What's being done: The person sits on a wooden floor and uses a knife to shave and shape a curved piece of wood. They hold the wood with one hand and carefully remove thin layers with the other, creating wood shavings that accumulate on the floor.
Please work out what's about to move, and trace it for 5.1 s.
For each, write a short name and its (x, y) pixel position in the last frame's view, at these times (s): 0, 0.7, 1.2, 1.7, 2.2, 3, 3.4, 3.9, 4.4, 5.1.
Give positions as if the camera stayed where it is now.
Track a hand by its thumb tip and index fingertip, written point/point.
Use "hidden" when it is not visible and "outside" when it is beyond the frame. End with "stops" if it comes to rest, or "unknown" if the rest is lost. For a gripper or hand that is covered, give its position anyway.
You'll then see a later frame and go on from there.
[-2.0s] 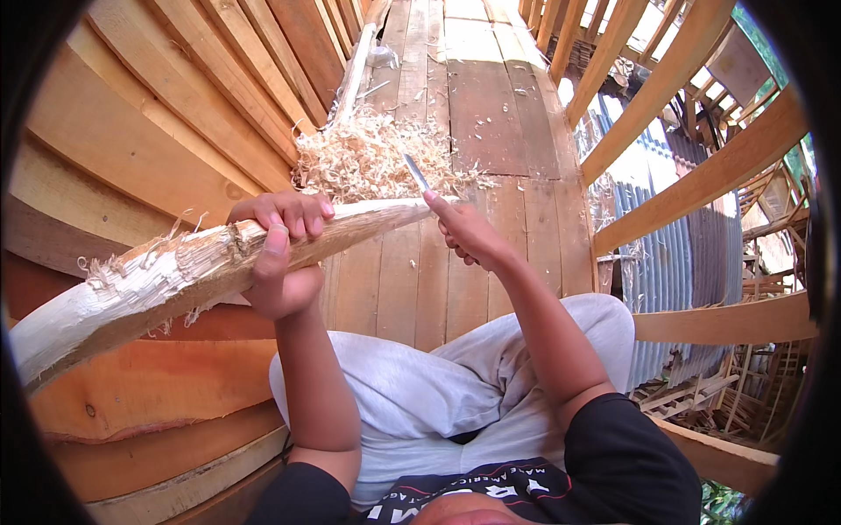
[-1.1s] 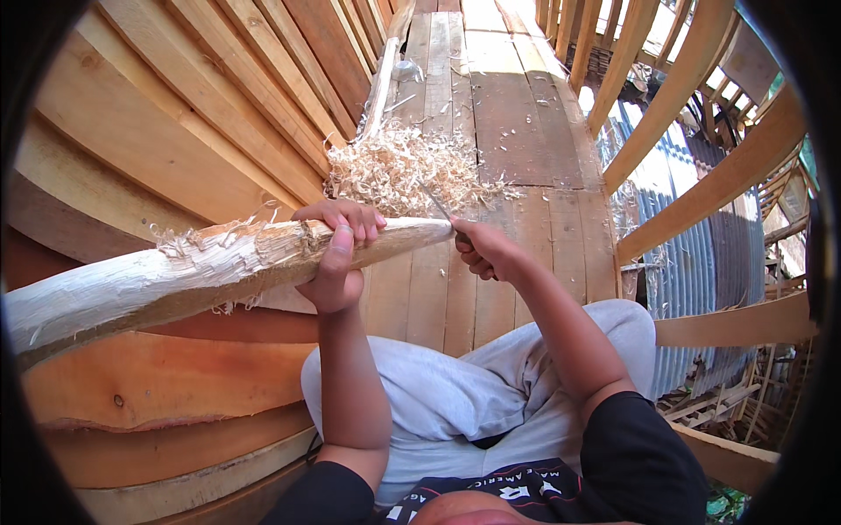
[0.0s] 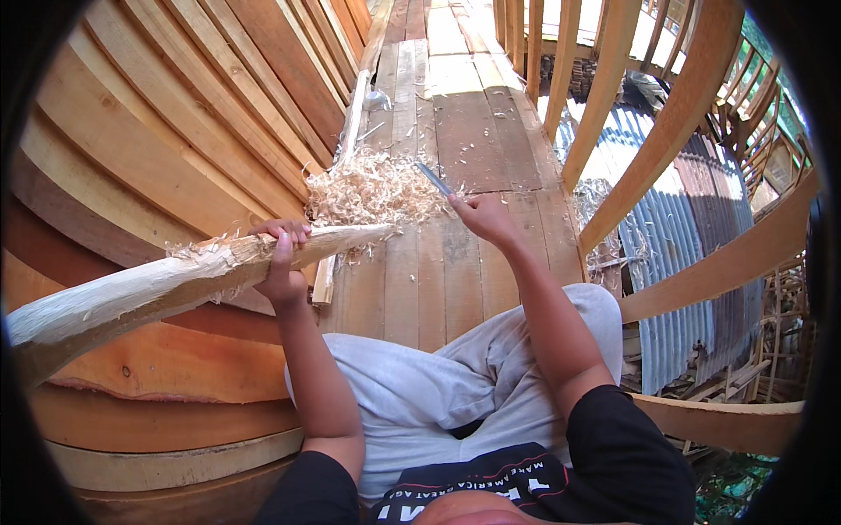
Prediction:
curved pale wooden stick: (260, 253) (214, 268) (201, 279) (203, 269) (236, 242) (285, 237) (286, 243) (254, 239) (307, 197) (339, 157)
knife with dark handle: (445, 192) (437, 210) (445, 253) (464, 226) (458, 235) (421, 248) (417, 243) (370, 240) (388, 217) (435, 245)
left hand: (285, 237)/(277, 232) (232, 264)/(235, 254) (223, 282)/(225, 264) (225, 274)/(228, 257) (257, 234)/(258, 223) (311, 222)/(290, 207) (309, 217)/(285, 221) (275, 217)/(252, 217) (332, 181)/(313, 183) (367, 148)/(348, 144)
right hand: (450, 202)/(471, 224) (450, 213)/(448, 208) (462, 254)/(456, 244) (482, 236)/(476, 224) (473, 238)/(472, 233) (419, 257)/(423, 269) (418, 250)/(420, 272) (383, 253)/(395, 266) (397, 233)/(400, 245) (440, 258)/(445, 272)

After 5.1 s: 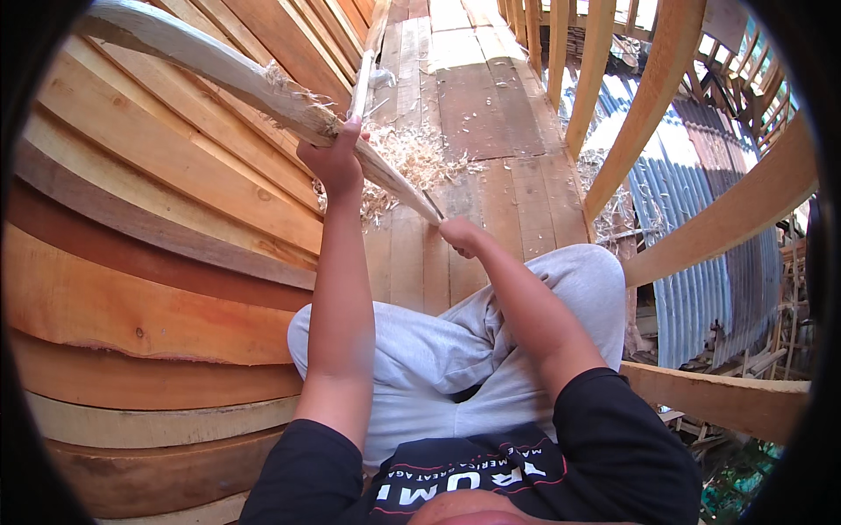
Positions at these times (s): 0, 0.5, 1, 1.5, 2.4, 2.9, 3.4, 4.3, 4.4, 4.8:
curved pale wooden stick: (328, 129) (305, 144) (290, 156) (278, 161) (266, 192) (261, 199) (261, 200) stops
knife with dark handle: (438, 213) (441, 217) (421, 203) (423, 203) (422, 206) (422, 206) (390, 197) (402, 202) (410, 205) (386, 199)
left hand: (353, 118)/(337, 117) (328, 129)/(310, 128) (313, 139)/(290, 137) (297, 142)/(282, 142) (276, 168)/(271, 177) (274, 175)/(267, 183) (271, 177)/(268, 187) (271, 182)/(276, 191) (274, 182)/(277, 192) (279, 182)/(275, 187)
right hand: (442, 226)/(448, 240) (445, 228)/(449, 237) (423, 209)/(430, 227) (424, 215)/(426, 225) (425, 212)/(425, 228) (425, 211)/(427, 228) (400, 206)/(408, 227) (409, 207)/(410, 223) (413, 208)/(415, 225) (394, 205)/(401, 225)

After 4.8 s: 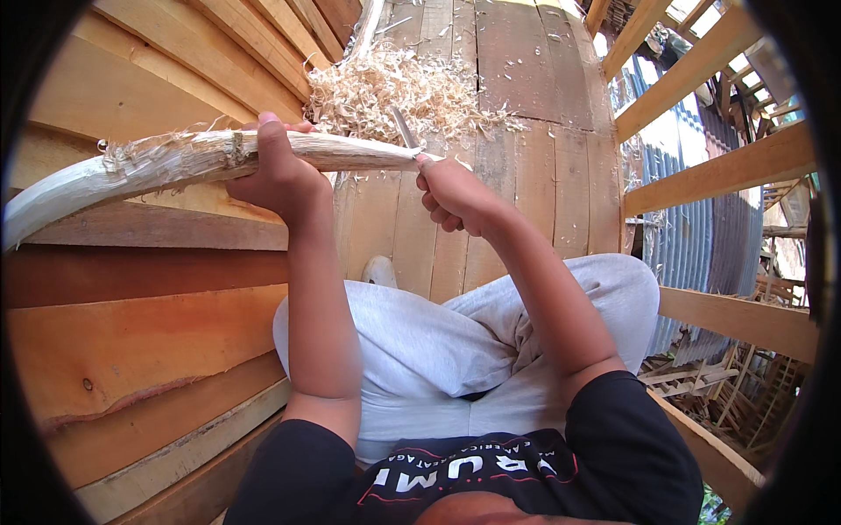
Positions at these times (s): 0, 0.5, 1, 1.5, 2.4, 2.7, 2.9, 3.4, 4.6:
curved pale wooden stick: (238, 152) (235, 156) (243, 153) (236, 153) (240, 161) (248, 164) (252, 165) (259, 166) (263, 165)
knife with dark handle: (414, 148) (437, 166) (440, 158) (444, 158) (439, 155) (411, 143) stops
left hand: (269, 116)/(260, 122) (269, 123)/(258, 125) (269, 120)/(261, 122) (273, 124)/(259, 133) (276, 128)/(257, 140) (284, 126)/(264, 139) (288, 128)/(266, 139) (293, 131)/(271, 140) (298, 129)/(273, 137)
right hand: (423, 159)/(430, 187) (444, 172)/(451, 192) (446, 166)/(452, 185) (448, 164)/(457, 186) (438, 160)/(445, 184) (418, 148)/(439, 186) (420, 150)/(442, 189) (419, 145)/(442, 188) (423, 152)/(440, 194)

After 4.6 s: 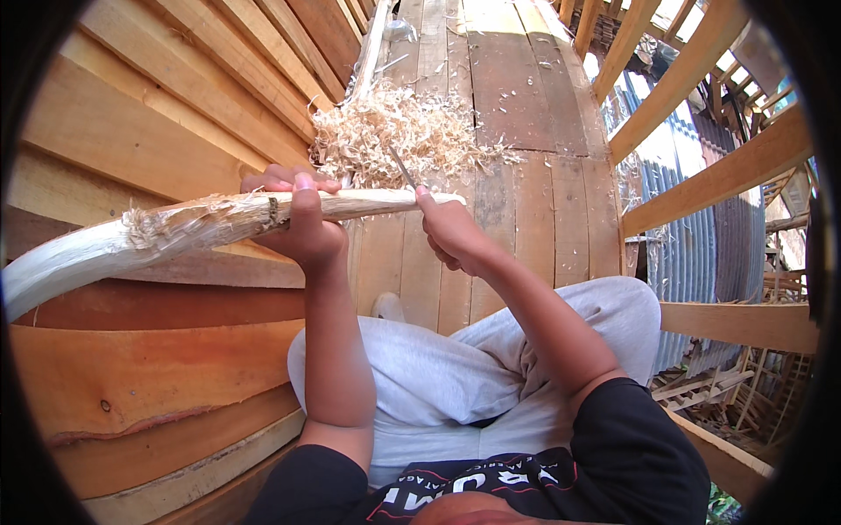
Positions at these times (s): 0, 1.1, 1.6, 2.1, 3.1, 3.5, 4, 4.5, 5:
curved pale wooden stick: (273, 211) (273, 208) (274, 209) (270, 215) (269, 211) (280, 210) (287, 209) (292, 211) (302, 212)
left hand: (304, 178)/(281, 185) (306, 177)/(283, 184) (304, 178)/(283, 183) (302, 183)/(281, 189) (303, 181)/(282, 186) (308, 179)/(288, 184) (316, 177)/(293, 187) (320, 177)/(295, 189) (334, 177)/(306, 189)

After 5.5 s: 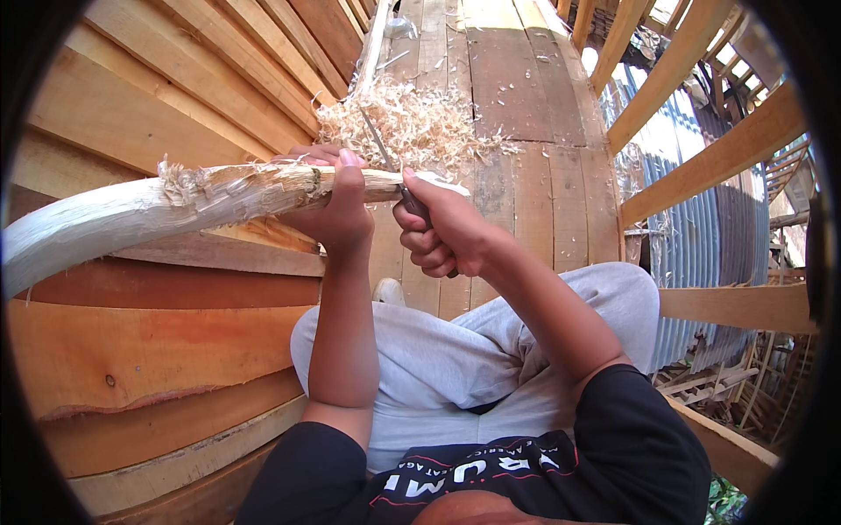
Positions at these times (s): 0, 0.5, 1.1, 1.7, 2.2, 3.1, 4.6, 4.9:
curved pale wooden stick: (315, 184) (308, 201) (453, 159) (452, 168) (441, 169) (436, 172) (455, 172) (452, 170)
knife with dark handle: (397, 177) (389, 166) (513, 128) (511, 146) (501, 149) (487, 144) (533, 122) (539, 125)
long thin wood strip: hidden hidden hidden (567, 137) (563, 138) (560, 146) (524, 94) (547, 107)
left hand: (345, 153)/(322, 164) (296, 193)/(223, 141) (431, 179)/(380, 120) (390, 180)/(370, 186) (378, 180)/(357, 187) (373, 200)/(351, 200) (409, 201)/(386, 199) (406, 195)/(382, 194)
right hand: (411, 172)/(427, 223) (406, 166)/(432, 219) (524, 130)/(527, 172) (515, 134)/(522, 170) (506, 135)/(515, 176) (487, 173)/(493, 180) (494, 126)/(505, 146) (499, 127)/(510, 146)

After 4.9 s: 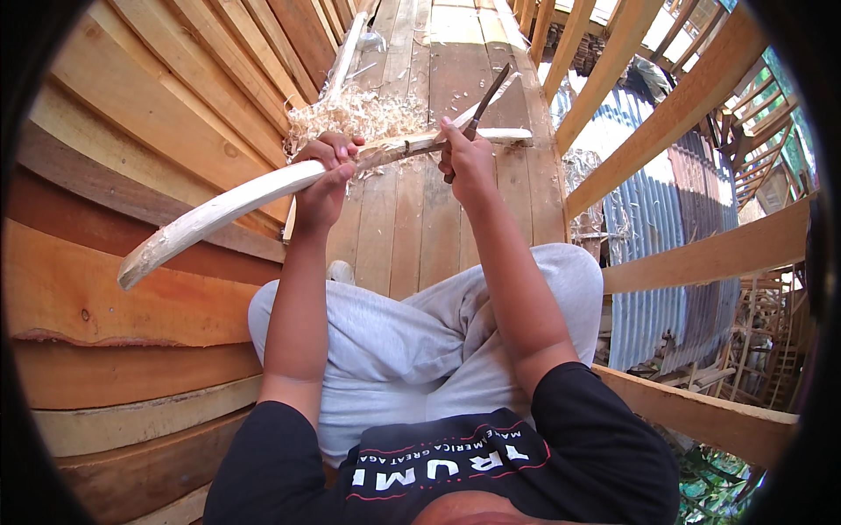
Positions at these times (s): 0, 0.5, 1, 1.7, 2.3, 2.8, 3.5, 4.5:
curved pale wooden stick: (390, 150) (390, 148) (393, 147) (381, 149) (377, 156) (380, 155) (381, 150) (221, 195)
knife with dark handle: (476, 118) (475, 112) (457, 208) (430, 217) (430, 217) (430, 217) (430, 217) (451, 209)
long thin wood strip: (484, 102) (465, 91) (461, 94) (490, 93) (503, 122) (490, 160) hidden hidden
left hand: (352, 170)/(333, 169) (350, 166)/(333, 165) (345, 163)/(327, 163) (353, 160)/(333, 161) (360, 166)/(341, 168) (359, 165)/(339, 167) (351, 160)/(333, 163) (119, 258)/(118, 270)
right hand: (441, 121)/(450, 138) (474, 122)/(481, 136) (462, 210)/(466, 207) (455, 138)/(445, 131) (461, 140)/(455, 139) (447, 131)/(454, 147) (430, 1)/outside (466, 211)/(464, 211)

